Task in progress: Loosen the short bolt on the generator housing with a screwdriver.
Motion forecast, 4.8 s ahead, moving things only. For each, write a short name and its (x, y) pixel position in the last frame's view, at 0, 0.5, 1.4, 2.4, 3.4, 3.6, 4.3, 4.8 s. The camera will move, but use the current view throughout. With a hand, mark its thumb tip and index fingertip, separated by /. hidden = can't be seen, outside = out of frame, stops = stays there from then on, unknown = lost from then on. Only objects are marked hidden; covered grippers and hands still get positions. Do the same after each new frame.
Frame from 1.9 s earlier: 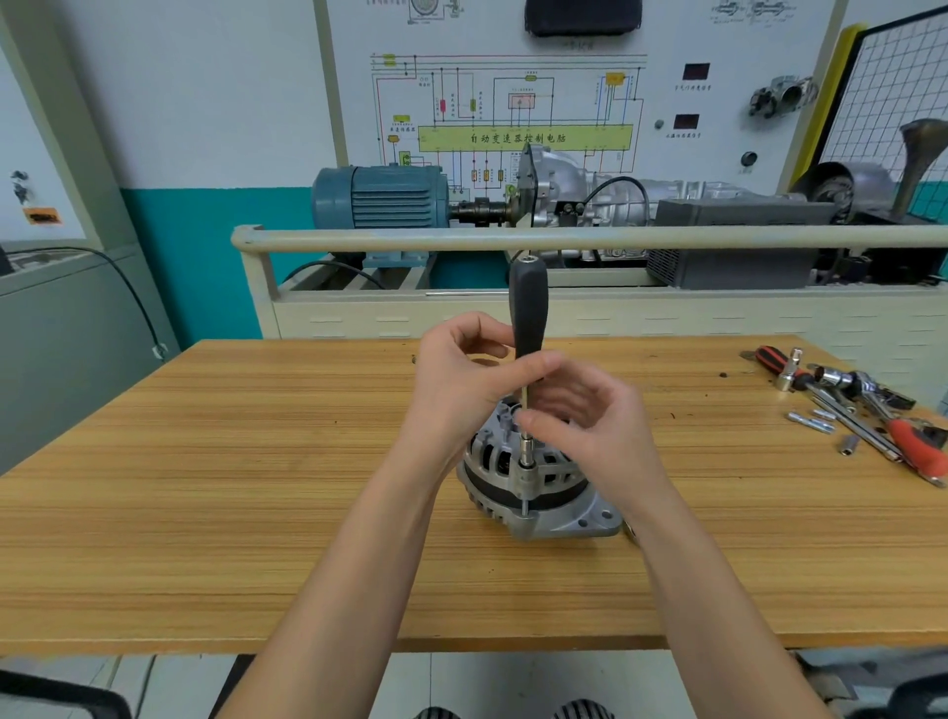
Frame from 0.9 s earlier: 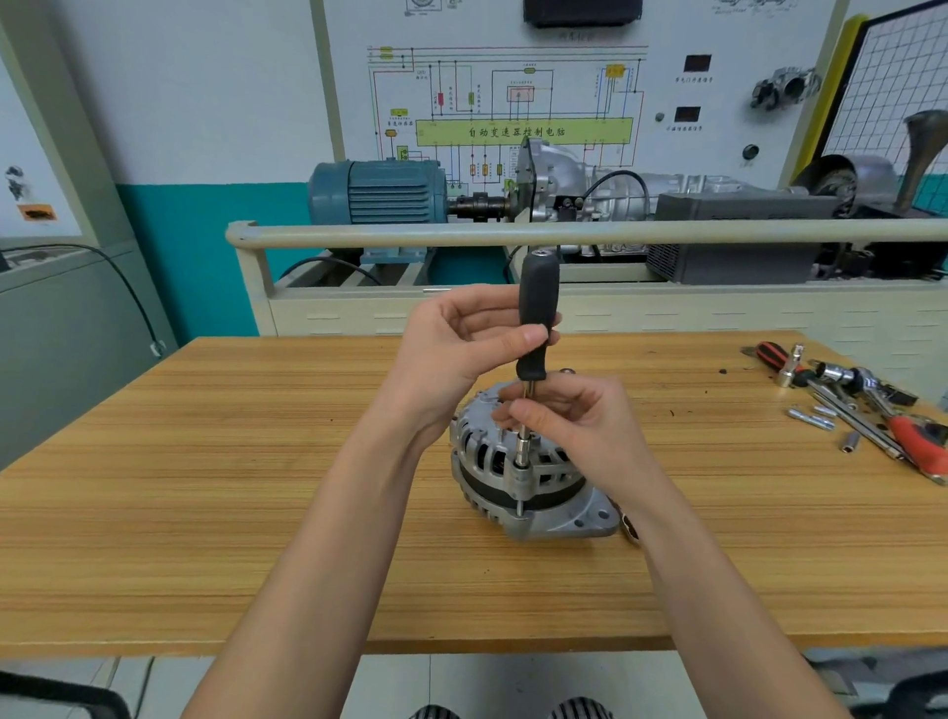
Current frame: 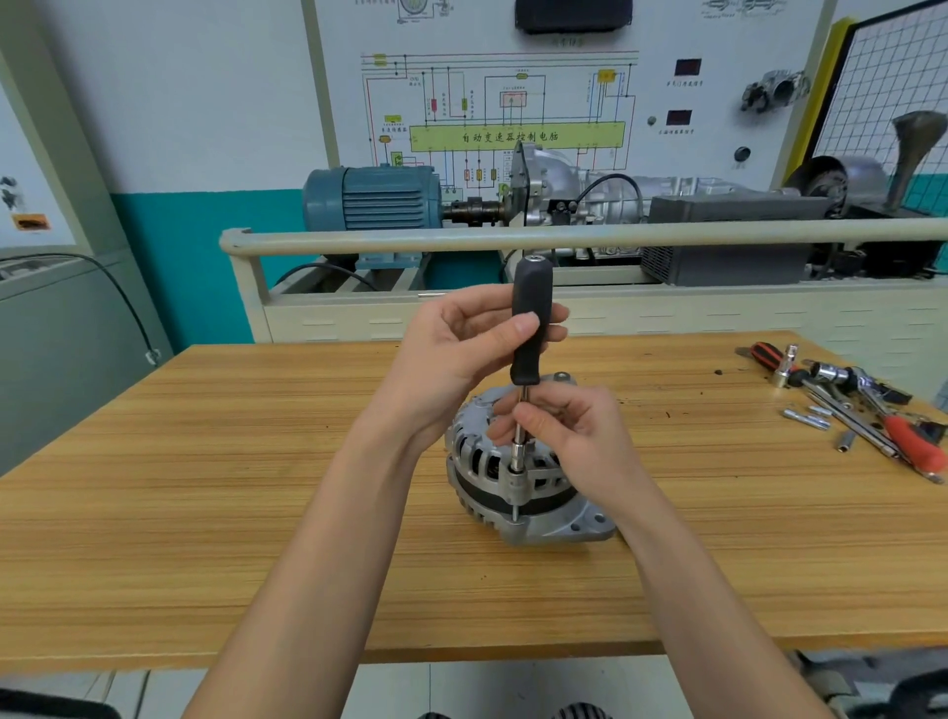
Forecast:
left hand: (536, 324)/(547, 298) (537, 324)/(545, 301) (534, 316)/(552, 289) (519, 309)/(544, 286) (529, 315)/(535, 284) (545, 311)/(535, 282) (531, 320)/(546, 291) (527, 314)/(541, 290)
right hand: (509, 405)/(496, 405) (504, 403)/(488, 409) (499, 414)/(490, 415) (504, 414)/(493, 411) (500, 420)/(490, 420) (490, 430)/(493, 422) (497, 419)/(486, 419) (498, 423)/(485, 420)

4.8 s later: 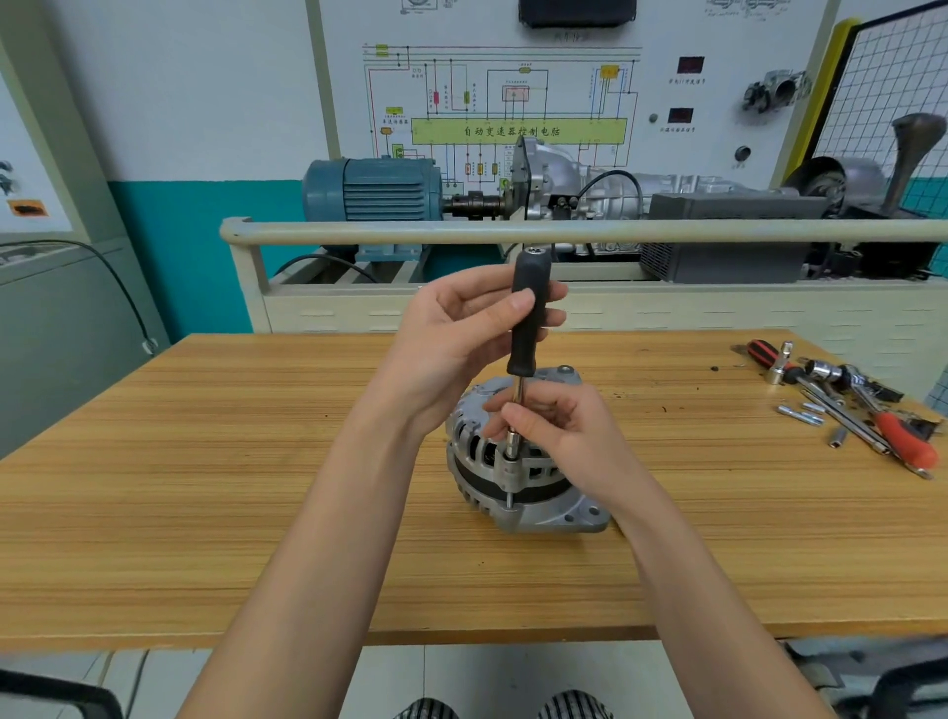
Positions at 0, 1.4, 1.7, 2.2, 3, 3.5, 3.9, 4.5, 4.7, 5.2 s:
black-handled socket screwdriver: (523, 350) (523, 349) (521, 349) (518, 348) (519, 349) (517, 352) (515, 352) (497, 344) (454, 310) (473, 388)
left hand: (530, 302)/(544, 279) (519, 290)/(543, 273) (536, 307)/(550, 276) (522, 292)/(548, 279) (527, 305)/(526, 284) (545, 323)/(537, 292) (535, 321)/(527, 288) (513, 306)/(499, 280) (456, 261)/(439, 241) (505, 399)/(493, 375)
right hand: (499, 411)/(485, 408) (502, 409)/(491, 407) (499, 408)/(487, 411) (498, 409)/(485, 405) (498, 410)/(489, 412) (494, 412)/(491, 411) (489, 418)/(489, 405) (505, 397)/(491, 387) (508, 413)/(502, 395) (500, 454)/(501, 447)

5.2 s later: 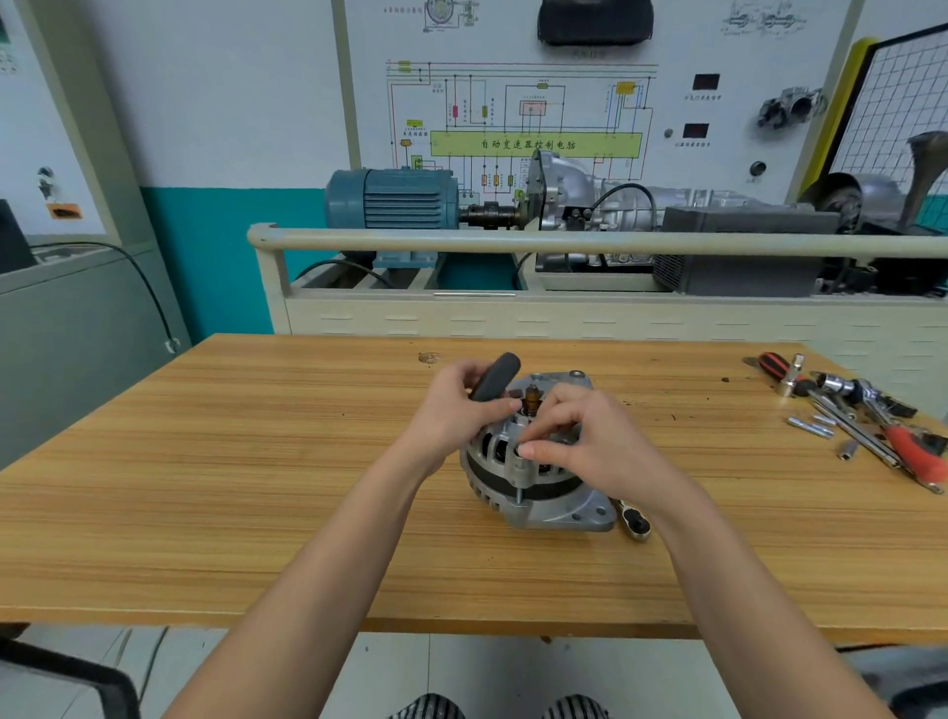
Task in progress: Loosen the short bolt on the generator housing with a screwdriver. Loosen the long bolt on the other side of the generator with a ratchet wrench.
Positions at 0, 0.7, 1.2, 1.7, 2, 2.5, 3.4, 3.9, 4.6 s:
black-handled socket screwdriver: (487, 388) (477, 391) (486, 378) (561, 396) (561, 390) (486, 371) (473, 366) (462, 365) (441, 309)
steel housing bolt: (520, 474) (521, 432) (623, 385) (644, 458) (630, 463) stops
left hand: (518, 399)/(507, 376) (514, 413)/(501, 388) (514, 381)/(512, 370) (604, 354)/(603, 357) (589, 349)/(594, 354) (525, 334)/(519, 338) (508, 398)/(491, 377) (495, 389)/(485, 368) (496, 307)/(481, 327)
right hand: (512, 451)/(514, 444) (518, 404)/(519, 399) (648, 364)/(649, 354) (654, 464)/(656, 457) (641, 488)/(635, 478) (642, 432)/(630, 417) (589, 387)/(564, 376) (614, 409)/(589, 406) (579, 389)/(563, 378)

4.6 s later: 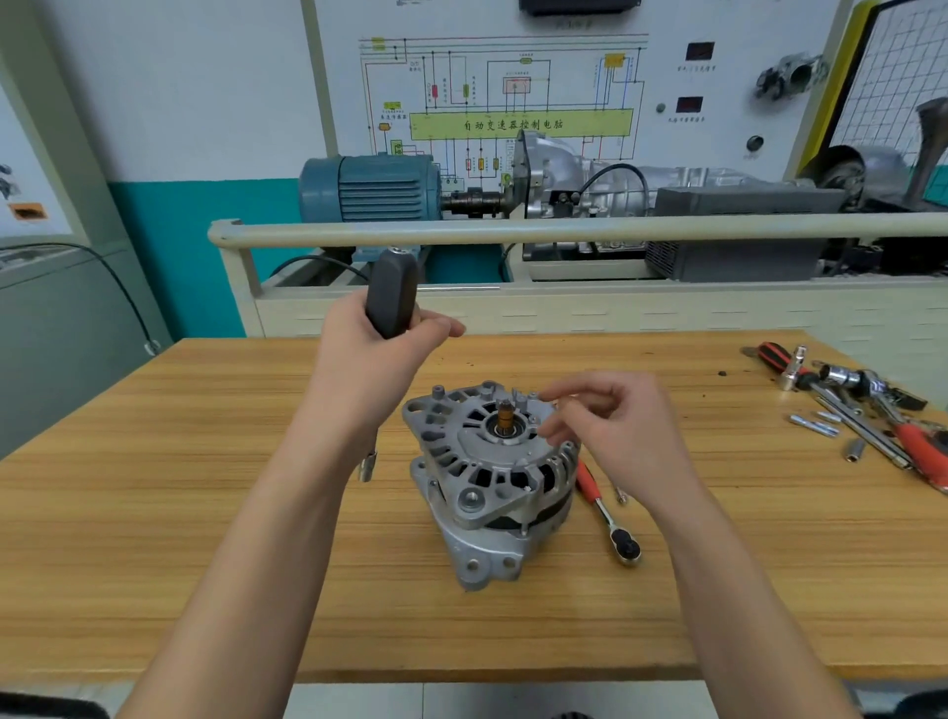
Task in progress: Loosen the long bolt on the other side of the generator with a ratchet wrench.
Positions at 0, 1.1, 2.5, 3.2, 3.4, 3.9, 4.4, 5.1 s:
black-handled socket screwdriver: (385, 326) (416, 347) (466, 381) (466, 382) (468, 386) (467, 382) stops
red-handled ratchet wrench: (598, 501) (598, 501) (598, 501) (662, 332) (705, 175) (569, 242) (569, 244) (574, 252)
left hand: (452, 321)/(432, 346) (455, 280)/(435, 300) (522, 340)/(481, 384) (531, 343)/(481, 378) (532, 332)/(497, 352) (514, 303)/(479, 325) (460, 229)/(486, 328) (475, 239)/(478, 323)
right hand: (555, 406)/(536, 396) (512, 405)/(525, 399) (592, 475)/(598, 478) (641, 331)/(644, 354) (664, 181)/(674, 196) (542, 226)/(551, 239) (536, 234)/(556, 250) (536, 235)/(557, 250)

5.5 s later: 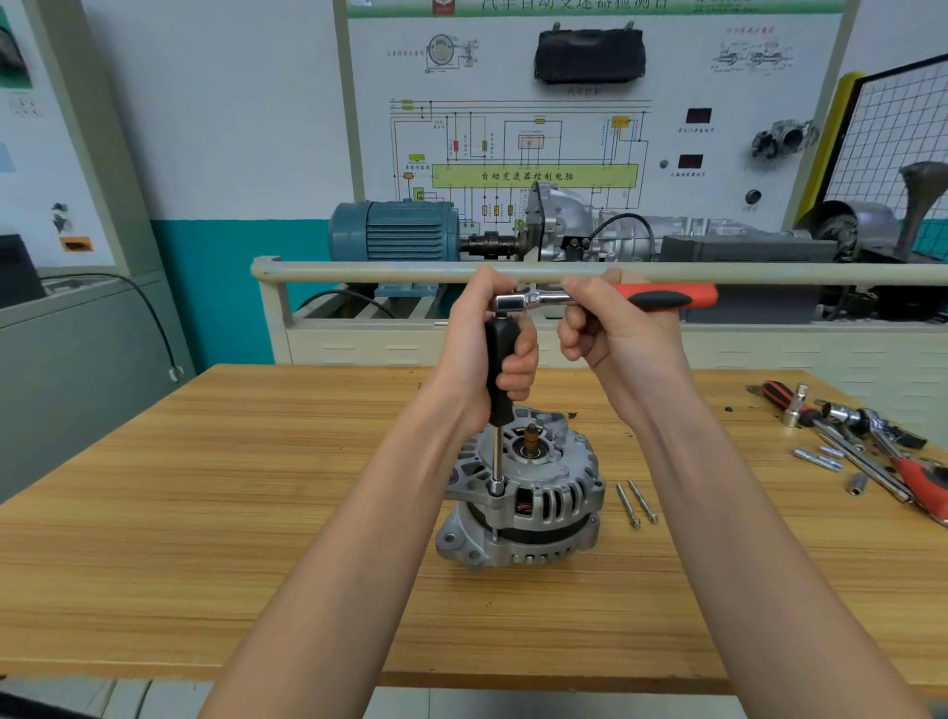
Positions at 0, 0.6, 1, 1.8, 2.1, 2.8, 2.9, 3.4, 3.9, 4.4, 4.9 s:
black-handled socket screwdriver: (501, 400) (502, 403) (501, 404) (507, 406) (503, 409) (510, 405) (512, 404) (474, 406) (495, 400) (491, 404) (499, 405)
red-handled ratchet wrench: (604, 298) (613, 306) (567, 302) (612, 330) (606, 315) (599, 314) (600, 313) (527, 302) (583, 306) (577, 334) (600, 320)
left hand: (514, 282)/(519, 352) (545, 287)/(524, 355) (558, 360)/(506, 380) (551, 342)/(530, 346) (559, 342)/(521, 359) (479, 436)/(490, 435) (479, 436)/(490, 439) (481, 430)/(505, 422) (476, 365)/(515, 386) (555, 353)/(516, 352) (554, 343)/(519, 352)
right hand: (559, 280)/(589, 295) (652, 237)/(650, 279) (596, 245)/(623, 293) (655, 256)/(643, 340) (655, 250)/(666, 325) (650, 253)/(671, 317) (654, 253)/(673, 316) (555, 251)/(582, 297) (630, 260)/(654, 313) (596, 279)/(582, 349) (634, 258)/(648, 332)

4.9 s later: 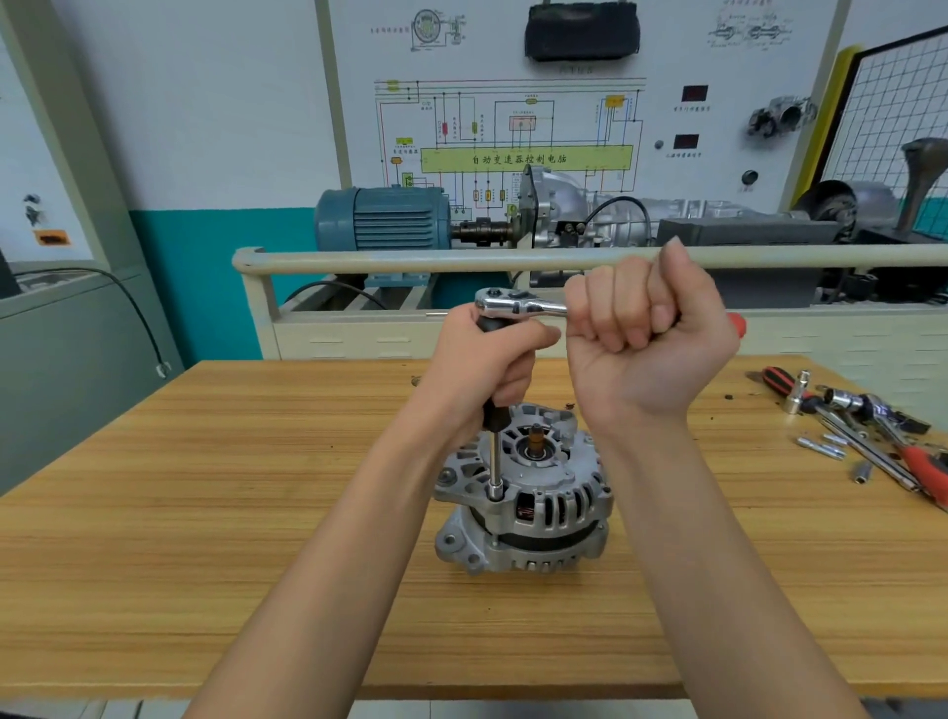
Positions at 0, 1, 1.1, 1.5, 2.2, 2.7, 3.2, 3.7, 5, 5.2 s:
red-handled ratchet wrench: (604, 314) (611, 336) (623, 323) (583, 295) (611, 308) (618, 318) (610, 307) (612, 337) (618, 325) (602, 301)
left hand: (552, 337)/(515, 349) (546, 342)/(526, 359) (558, 348)/(521, 360) (550, 345)/(515, 363) (562, 338)/(529, 360) (540, 334)/(513, 345) (553, 338)/(526, 356) (545, 350)/(522, 374) (561, 357)/(524, 374) (580, 338)/(535, 358)
right hand: (640, 244)/(659, 327) (620, 273)/(648, 361) (654, 253)/(675, 342) (625, 237)/(650, 285) (667, 253)/(699, 321) (662, 257)/(692, 335) (666, 258)/(693, 322) (649, 288)/(679, 370) (755, 239)/(696, 356) (732, 228)/(687, 293)

